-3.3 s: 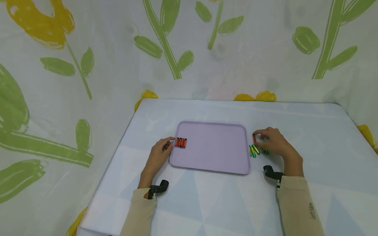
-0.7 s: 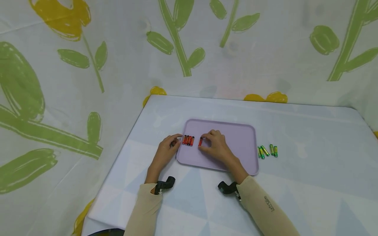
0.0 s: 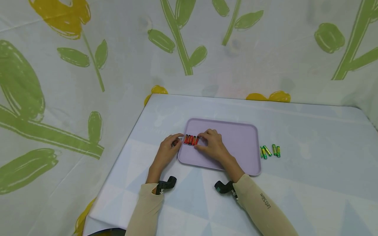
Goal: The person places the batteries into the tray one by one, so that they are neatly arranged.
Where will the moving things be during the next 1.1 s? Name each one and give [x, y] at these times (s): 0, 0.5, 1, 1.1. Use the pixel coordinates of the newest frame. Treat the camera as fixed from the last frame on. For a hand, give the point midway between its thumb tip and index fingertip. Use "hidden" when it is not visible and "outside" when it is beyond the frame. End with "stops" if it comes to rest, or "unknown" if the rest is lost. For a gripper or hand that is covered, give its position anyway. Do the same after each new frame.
right hand: [195, 143] [196, 142] [214, 141] [217, 141]

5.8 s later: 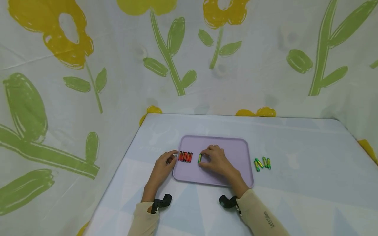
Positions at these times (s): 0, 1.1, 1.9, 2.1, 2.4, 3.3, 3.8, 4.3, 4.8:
green and yellow battery: [257, 166] [257, 166] [257, 166] [257, 166] [257, 166] [257, 165] [251, 159] [236, 158] [222, 160]
right hand: [199, 161] [195, 157] [233, 156] [240, 156] [249, 157] [256, 168] [251, 161] [236, 161] [221, 162]

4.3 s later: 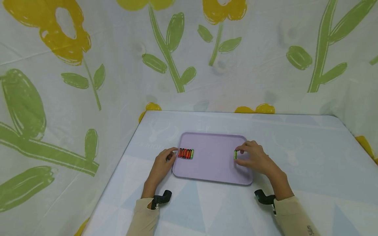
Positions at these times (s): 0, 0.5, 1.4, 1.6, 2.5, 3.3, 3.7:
green and yellow battery: [235, 155] [221, 157] [206, 156] [202, 155] [194, 154] stops
right hand: [235, 158] [220, 159] [204, 158] [201, 158] [193, 156] [218, 151] unknown

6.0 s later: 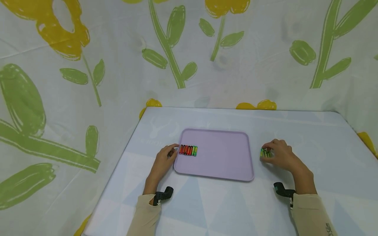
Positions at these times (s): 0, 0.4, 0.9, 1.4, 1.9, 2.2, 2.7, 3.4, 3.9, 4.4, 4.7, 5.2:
green and yellow battery: [262, 153] [257, 150] [245, 149] [232, 148] [223, 149] [218, 149] [212, 150] [205, 152] [201, 151] stops
right hand: [261, 154] [257, 151] [245, 151] [232, 150] [223, 151] [218, 151] [211, 153] [203, 155] [199, 154] [197, 153] [196, 153] [209, 149]

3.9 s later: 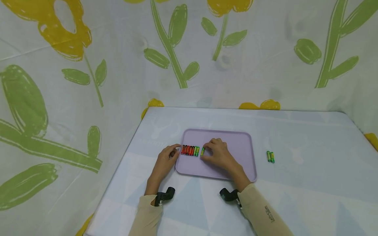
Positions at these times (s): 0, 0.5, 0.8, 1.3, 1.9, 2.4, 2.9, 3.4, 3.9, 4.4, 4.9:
green and yellow battery: [269, 156] [269, 156] [269, 156] [269, 156] [269, 156] [269, 156] [269, 156] [269, 155] [265, 151] [253, 149] [240, 147]
right hand: [201, 154] [199, 154] [198, 154] [211, 149] [237, 146] [256, 147] [265, 152] [268, 157] [263, 153] [251, 151] [239, 150]

